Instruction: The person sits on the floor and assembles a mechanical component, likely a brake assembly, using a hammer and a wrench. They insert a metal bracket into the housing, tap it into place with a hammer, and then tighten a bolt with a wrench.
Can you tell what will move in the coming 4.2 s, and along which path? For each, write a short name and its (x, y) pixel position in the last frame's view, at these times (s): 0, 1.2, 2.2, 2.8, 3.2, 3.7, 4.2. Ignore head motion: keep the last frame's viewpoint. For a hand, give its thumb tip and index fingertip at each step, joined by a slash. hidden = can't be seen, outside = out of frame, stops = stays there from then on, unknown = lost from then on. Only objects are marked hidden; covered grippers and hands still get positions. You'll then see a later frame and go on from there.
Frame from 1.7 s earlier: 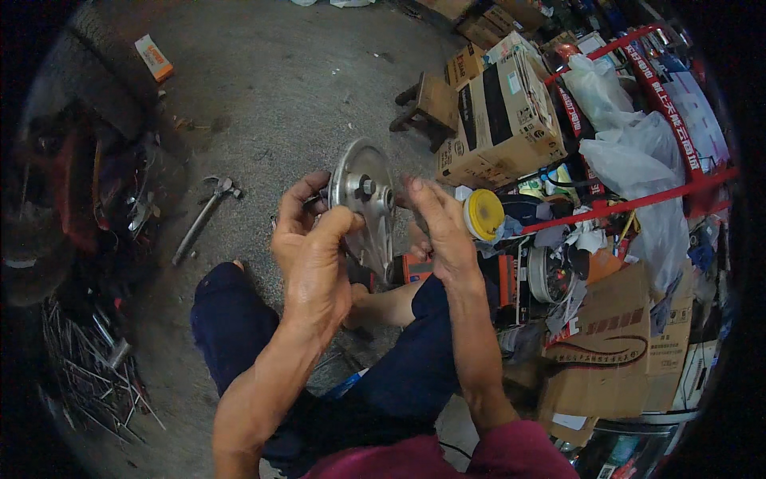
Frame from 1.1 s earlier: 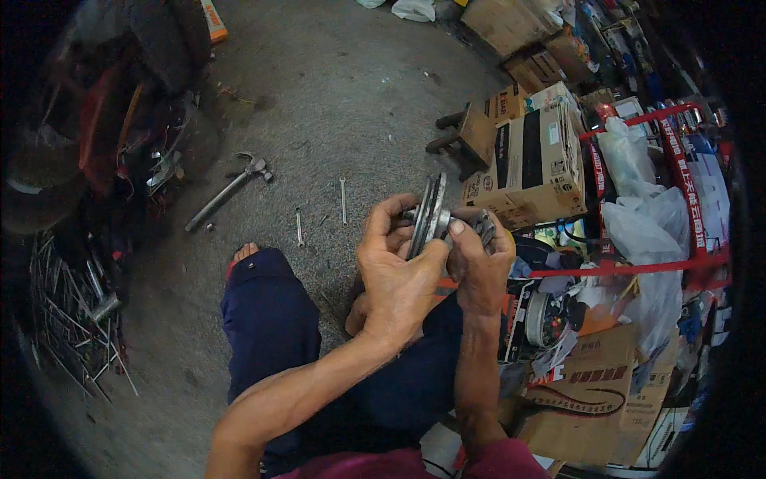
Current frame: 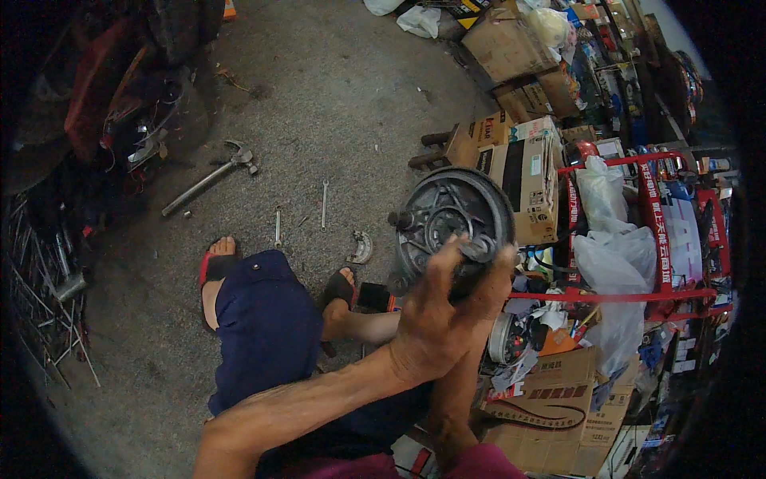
round silver brake backing plate: (455, 228) (408, 252) (402, 245) (404, 244) (400, 252) (401, 254) (389, 260)
slotted metal brake lever arm: hidden (420, 264) (417, 260) (416, 265) (427, 260) (420, 259) (401, 261)
left hand: (484, 292)/(508, 251) (390, 243)/(387, 242) (374, 232)/(376, 229) (378, 240)/(377, 228) (378, 243)/(374, 231) (374, 236)/(374, 233) (362, 242)/(359, 242)
right hand: (488, 249)/(479, 237) (410, 268)/(419, 251) (407, 266)/(428, 228) (399, 272)/(416, 250) (409, 264)/(424, 246) (407, 267)/(420, 255) (387, 271)/(394, 265)

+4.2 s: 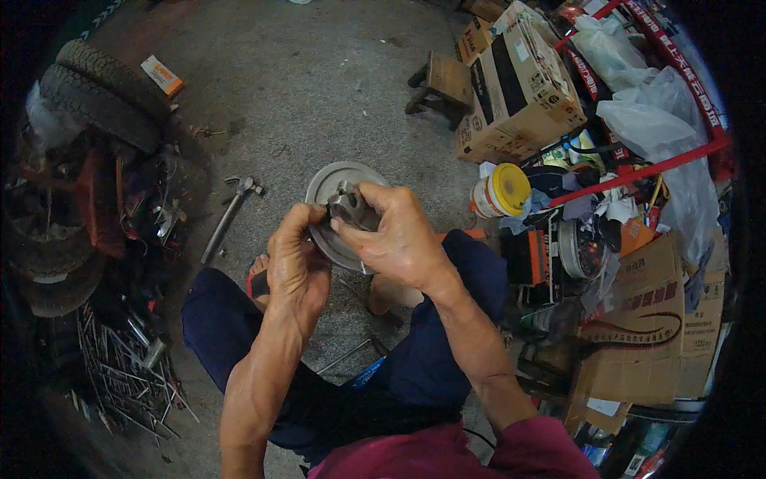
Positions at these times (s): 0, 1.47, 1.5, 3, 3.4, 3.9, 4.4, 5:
round silver brake backing plate: (349, 213) (349, 212) (348, 211) (330, 197) (329, 195) (348, 188) (358, 179) (352, 178)
slotted metal brake lever arm: (353, 210) (380, 181) (383, 184) (337, 208) (337, 208) (334, 213) (342, 211) (342, 212)
left hand: (309, 208)/(312, 209) (302, 199)/(305, 199) (303, 199)/(305, 199) (309, 199)/(312, 206) (312, 196)/(312, 202) (303, 198)/(308, 200) (306, 197)/(317, 190) (307, 193)/(321, 184)
right hand: (338, 225)/(351, 216) (395, 173)/(369, 159) (391, 177)/(369, 164) (329, 219)/(346, 198) (326, 222)/(343, 199) (319, 229)/(347, 186) (320, 228)/(350, 181) (327, 222)/(355, 167)

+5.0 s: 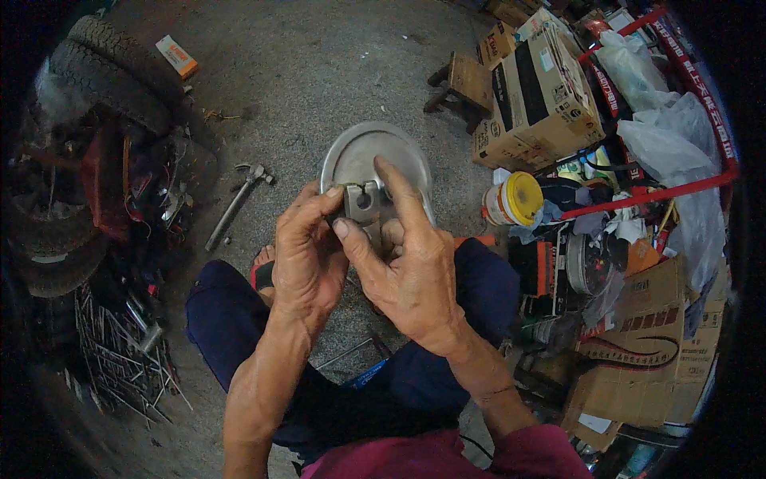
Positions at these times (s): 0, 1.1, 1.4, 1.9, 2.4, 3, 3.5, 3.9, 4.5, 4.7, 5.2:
round silver brake backing plate: (377, 180) (375, 181) (361, 178) (354, 172) (363, 171) (383, 182) (380, 180) (357, 174) (311, 160) (316, 182) (304, 204)
slotted metal brake lever arm: (365, 216) (369, 208) (373, 204) (378, 205) (385, 202) (378, 208) (373, 206) (354, 196) (294, 175) (298, 189) (290, 210)
left hand: (328, 192)/(343, 183) (337, 192)/(344, 178) (337, 199)/(331, 171) (346, 214)/(311, 146) (351, 213)/(323, 152) (350, 213)/(347, 172) (350, 218)/(349, 173) (321, 209)/(322, 164) (276, 180)/(281, 175) (287, 196)/(290, 195) (282, 210)/(282, 204)
right hand: (349, 226)/(382, 168) (355, 223)/(378, 175) (363, 216)/(383, 170) (371, 211)/(393, 150) (373, 218)/(393, 160) (363, 214)/(385, 167) (360, 219)/(386, 169) (335, 206)/(362, 164) (276, 172)/(302, 172) (289, 188)/(304, 175) (281, 208)/(294, 198)

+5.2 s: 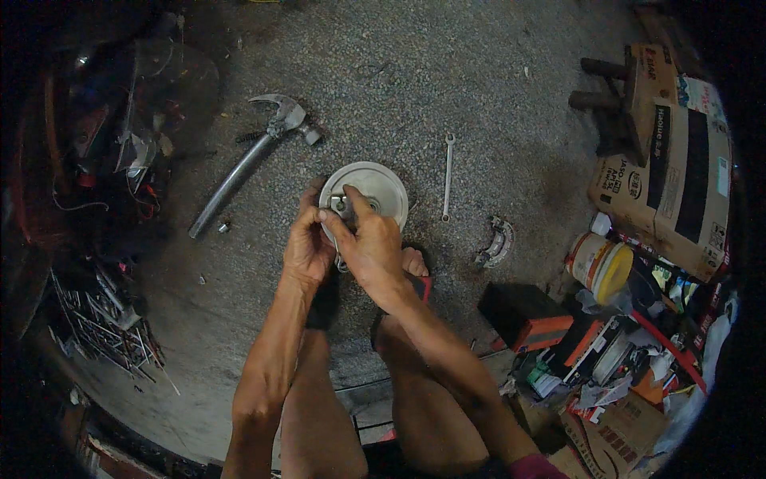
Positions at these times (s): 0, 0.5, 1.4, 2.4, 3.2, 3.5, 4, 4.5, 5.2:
round silver brake backing plate: (365, 201) (361, 199) (357, 205) (355, 211) (361, 209) (358, 206) (378, 207) stops
slotted metal brake lever arm: (340, 216) (336, 210) (323, 235) (421, 254) (395, 230) (411, 236) (414, 220) (380, 238) (359, 242)
left hand: (325, 206)/(325, 186) (320, 212)/(324, 201) (313, 211)/(317, 193) (320, 208)/(320, 202) (324, 203)/(326, 194) (322, 205)/(330, 200) (344, 214)/(350, 212) (347, 220)/(352, 216) (351, 230)/(354, 216)
right hand: (324, 212)/(350, 188) (323, 203)/(347, 184) (325, 213)/(331, 195) (438, 230)/(432, 217) (398, 206)/(398, 202) (416, 203)/(416, 198) (420, 192)/(423, 185) (383, 217)/(384, 192) (361, 235)/(362, 209)

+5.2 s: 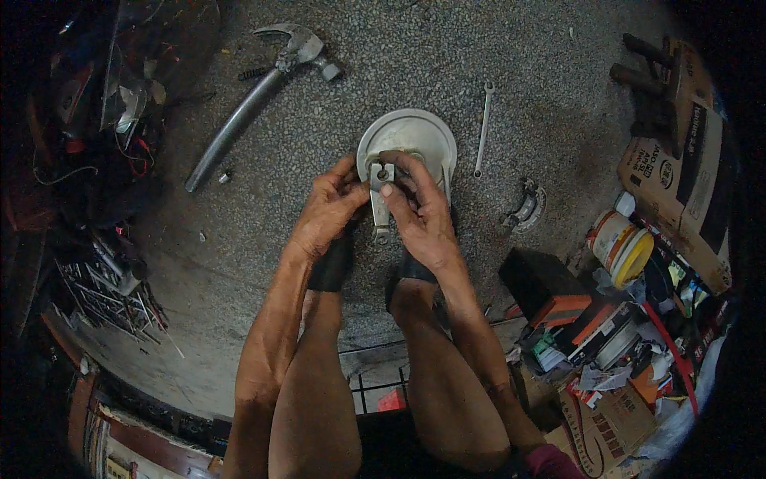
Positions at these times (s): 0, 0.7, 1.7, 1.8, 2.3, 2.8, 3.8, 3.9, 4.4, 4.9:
slotted metal brake lever arm: (381, 195) (409, 197) (400, 201) (400, 201) (396, 203) (380, 198) stops
right hand: (384, 188)/(387, 158) (417, 185)/(420, 157) (408, 189)/(412, 160) (408, 188)/(412, 159) (404, 193)/(411, 160) (388, 195)/(391, 163) (386, 195)/(387, 164) (386, 194)/(386, 164) stops

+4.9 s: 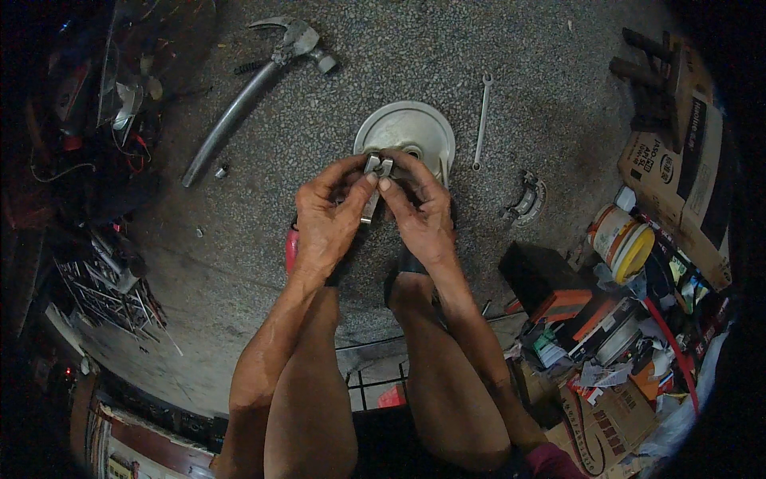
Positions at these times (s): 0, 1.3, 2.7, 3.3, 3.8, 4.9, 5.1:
slotted metal brake lever arm: (373, 188) (382, 173) (384, 172) (377, 173) stops
steel claw hammer: (248, 92) (248, 92) (396, 19) (418, 237) (417, 222) (404, 223) (408, 223)
left hand: (370, 179)/(368, 162) (373, 174)/(370, 170) (375, 182)/(372, 179) (359, 192)/(362, 174) (360, 195)/(363, 178) (366, 194)/(365, 180) (369, 194)/(365, 181)
right hand: (382, 181)/(384, 153) (397, 170)/(396, 158) outside (410, 263)/(419, 219) (417, 244)/(426, 218) (402, 257)/(421, 222) (406, 242)/(421, 207)

